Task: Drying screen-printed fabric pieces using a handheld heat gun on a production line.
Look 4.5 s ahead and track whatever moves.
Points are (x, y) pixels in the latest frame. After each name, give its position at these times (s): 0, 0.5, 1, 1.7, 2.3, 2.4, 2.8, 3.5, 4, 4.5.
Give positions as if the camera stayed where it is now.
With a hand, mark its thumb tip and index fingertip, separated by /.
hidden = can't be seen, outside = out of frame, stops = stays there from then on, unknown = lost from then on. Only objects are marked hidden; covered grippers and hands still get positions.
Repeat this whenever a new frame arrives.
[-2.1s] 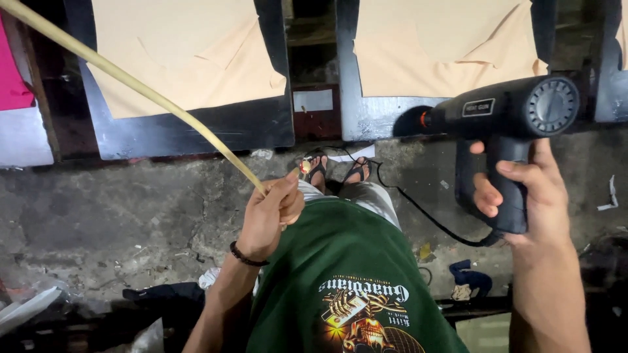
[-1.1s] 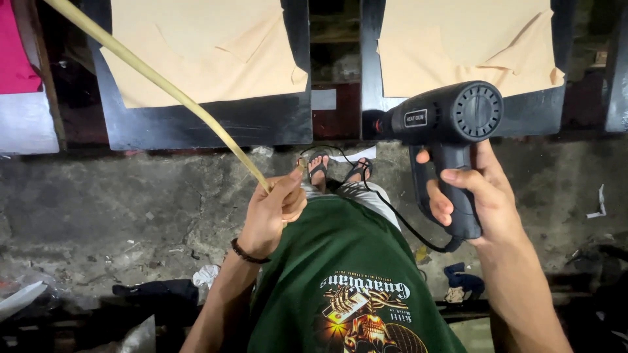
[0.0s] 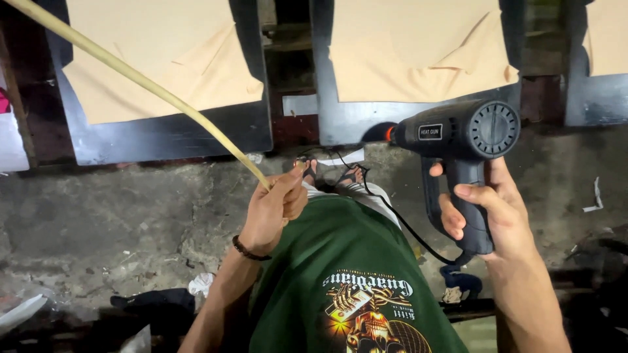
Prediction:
black heat gun: (460, 149) (523, 154) (594, 164) outside outside outside outside outside outside outside
beige extension cable: (159, 91) (216, 106) (273, 111) (292, 58) (391, 109) (412, 106) (476, 68) (522, 57) (545, 61) (562, 74)
left hand: (295, 171)/(278, 205) (349, 174)/(330, 209) (398, 175)/(393, 205) (418, 171)/(438, 145) (516, 180)/(510, 191) (533, 168)/(517, 188) (577, 141)/(561, 153) (611, 127)/(598, 142) outside/(620, 146) outside
right hand: (458, 192)/(463, 155) (521, 195)/(526, 154) (586, 206)/(596, 161) outside/(622, 270) outside outside outside outside outside outside

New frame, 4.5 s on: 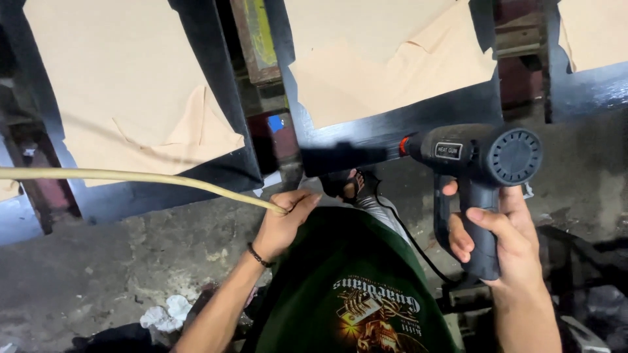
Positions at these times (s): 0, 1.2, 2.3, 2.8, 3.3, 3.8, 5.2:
black heat gun: (478, 174) (585, 154) (522, 166) (496, 171) (455, 182) (424, 164) (572, 162)
beige extension cable: (149, 177) (195, 169) (163, 166) (141, 164) (121, 160) (94, 164) (167, 167)
left hand: (317, 195)/(303, 217) (350, 192)/(333, 217) (325, 198)/(314, 223) (307, 201)/(293, 225) (290, 204)/(269, 225) (269, 207)/(251, 231) (324, 201)/(308, 225)
right hand: (469, 214)/(479, 175) (578, 196)/(589, 146) (518, 208)/(531, 164) (491, 213)/(503, 171) (451, 224)/(459, 181) (421, 206)/(431, 163) (562, 199)/(576, 169)

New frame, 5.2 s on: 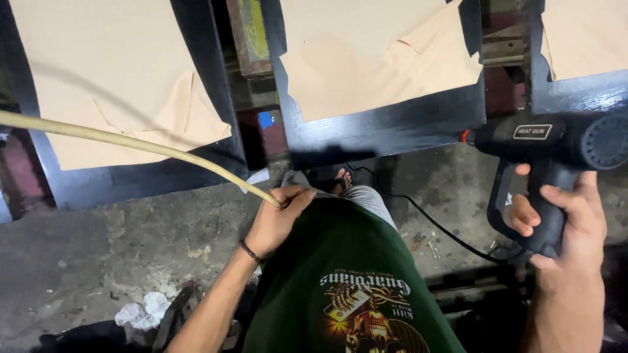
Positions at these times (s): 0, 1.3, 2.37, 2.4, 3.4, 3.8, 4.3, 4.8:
black heat gun: (552, 157) (328, 172) (434, 193) (447, 194) outside outside outside outside
beige extension cable: (149, 146) (46, 159) (92, 135) (98, 134) (401, 72) (422, 62) (469, 64) (512, 70)
left hand: (311, 190)/(294, 214) (229, 214)/(211, 238) (281, 197)/(260, 219) (288, 197)/(265, 218) (539, 162)/(505, 175) (556, 137)/(526, 148) (585, 128)/(555, 146) (618, 130)/(588, 152)
right hand: (542, 193)/(556, 165) (330, 210)/(331, 169) (430, 236)/(436, 196) (443, 236)/(449, 195) outside outside outside outside

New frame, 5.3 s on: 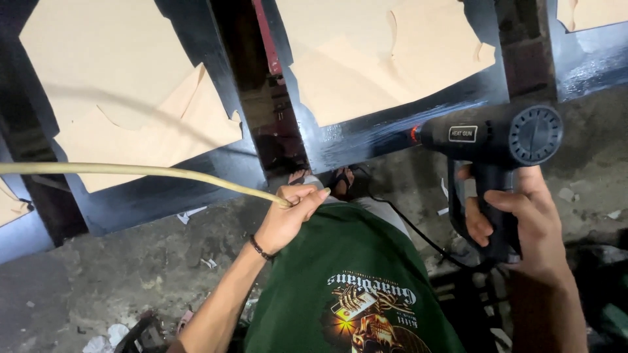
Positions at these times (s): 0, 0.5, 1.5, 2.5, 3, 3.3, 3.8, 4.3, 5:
black heat gun: (491, 154) (530, 146) (600, 128) (554, 137) (530, 144) (511, 148) (484, 154) (457, 156) (422, 170)
beige extension cable: (149, 171) (172, 168) (189, 173) (160, 176) (146, 177) (137, 180) (121, 181) (103, 180) (83, 172)
left hand: (326, 190)/(298, 214) (338, 187)/(314, 212) (338, 182)/(320, 211) (317, 188)/(297, 216) (308, 193)/(287, 221) (301, 196)/(280, 223) (286, 199)/(267, 227) (271, 201)/(248, 227) (252, 201)/(226, 223)
right hand: (487, 196)/(481, 148) (527, 189)/(521, 138) (597, 168)/(598, 131) (550, 179)/(552, 134) (528, 187)/(532, 137) (510, 191)/(515, 141) (482, 196)/(489, 144) (455, 199)/(466, 155) (417, 211)/(429, 166)

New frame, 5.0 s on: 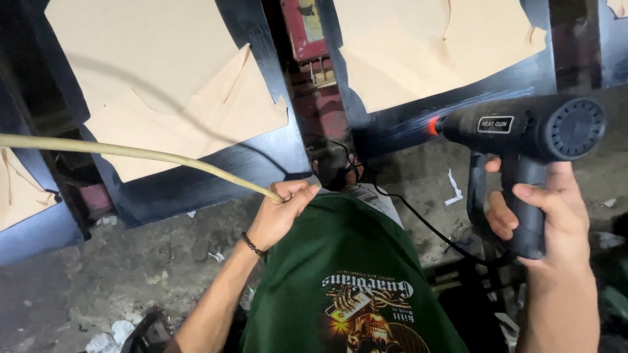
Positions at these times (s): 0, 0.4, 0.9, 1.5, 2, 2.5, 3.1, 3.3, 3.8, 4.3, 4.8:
black heat gun: (520, 148) (495, 157) (458, 162) (437, 164) (494, 137) (540, 123) (588, 110) (603, 107) outside outside outside
beige extension cable: (147, 154) (138, 149) (124, 149) (139, 153) (172, 163) (205, 172) (241, 167) (252, 167) (271, 164) (285, 168) (261, 178)
left hand: (315, 185)/(289, 208) (306, 186)/(280, 208) (296, 188)/(270, 210) (298, 188)/(274, 209) (331, 184)/(307, 208) (358, 182)/(336, 209) (382, 170)/(366, 201) (390, 168)/(371, 199) (394, 163)/(380, 194) (395, 163)/(383, 195) (382, 173)/(371, 204)
right hand: (516, 190)/(525, 144) (491, 200)/(500, 152) (455, 205)/(465, 163) (435, 205)/(436, 155) (497, 179)/(494, 132) (548, 165)/(534, 116) (596, 151)/(578, 106) (612, 148)/(591, 103) outside outside outside

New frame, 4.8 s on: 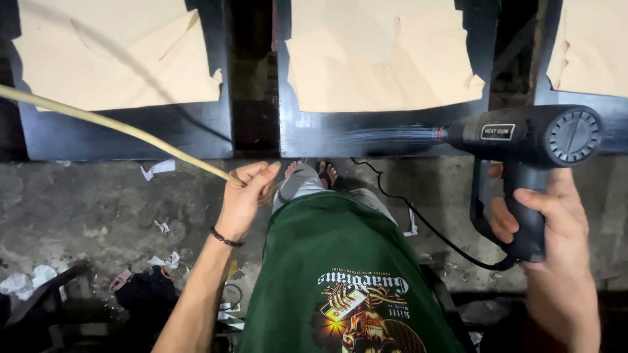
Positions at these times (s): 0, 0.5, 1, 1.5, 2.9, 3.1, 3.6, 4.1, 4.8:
black heat gun: (522, 155) (476, 150) (440, 149) (402, 154) (544, 164) outside outside outside outside
beige extension cable: (132, 131) (97, 127) (77, 125) (57, 123) (163, 159) (222, 178) (313, 181) (310, 163) (326, 161)
left hand: (276, 168)/(255, 195) (253, 170)/(233, 199) (240, 172)/(220, 201) (225, 177)/(204, 204) (292, 179)/(276, 207) (328, 183)/(312, 214) (400, 193)/(384, 219) (401, 184)/(383, 209) (413, 179)/(394, 204)
right hand: (518, 196)/(526, 145) (473, 190)/(484, 142) (437, 190)/(446, 141) (399, 195)/(407, 151) (546, 204)/(542, 154) outside outside outside outside

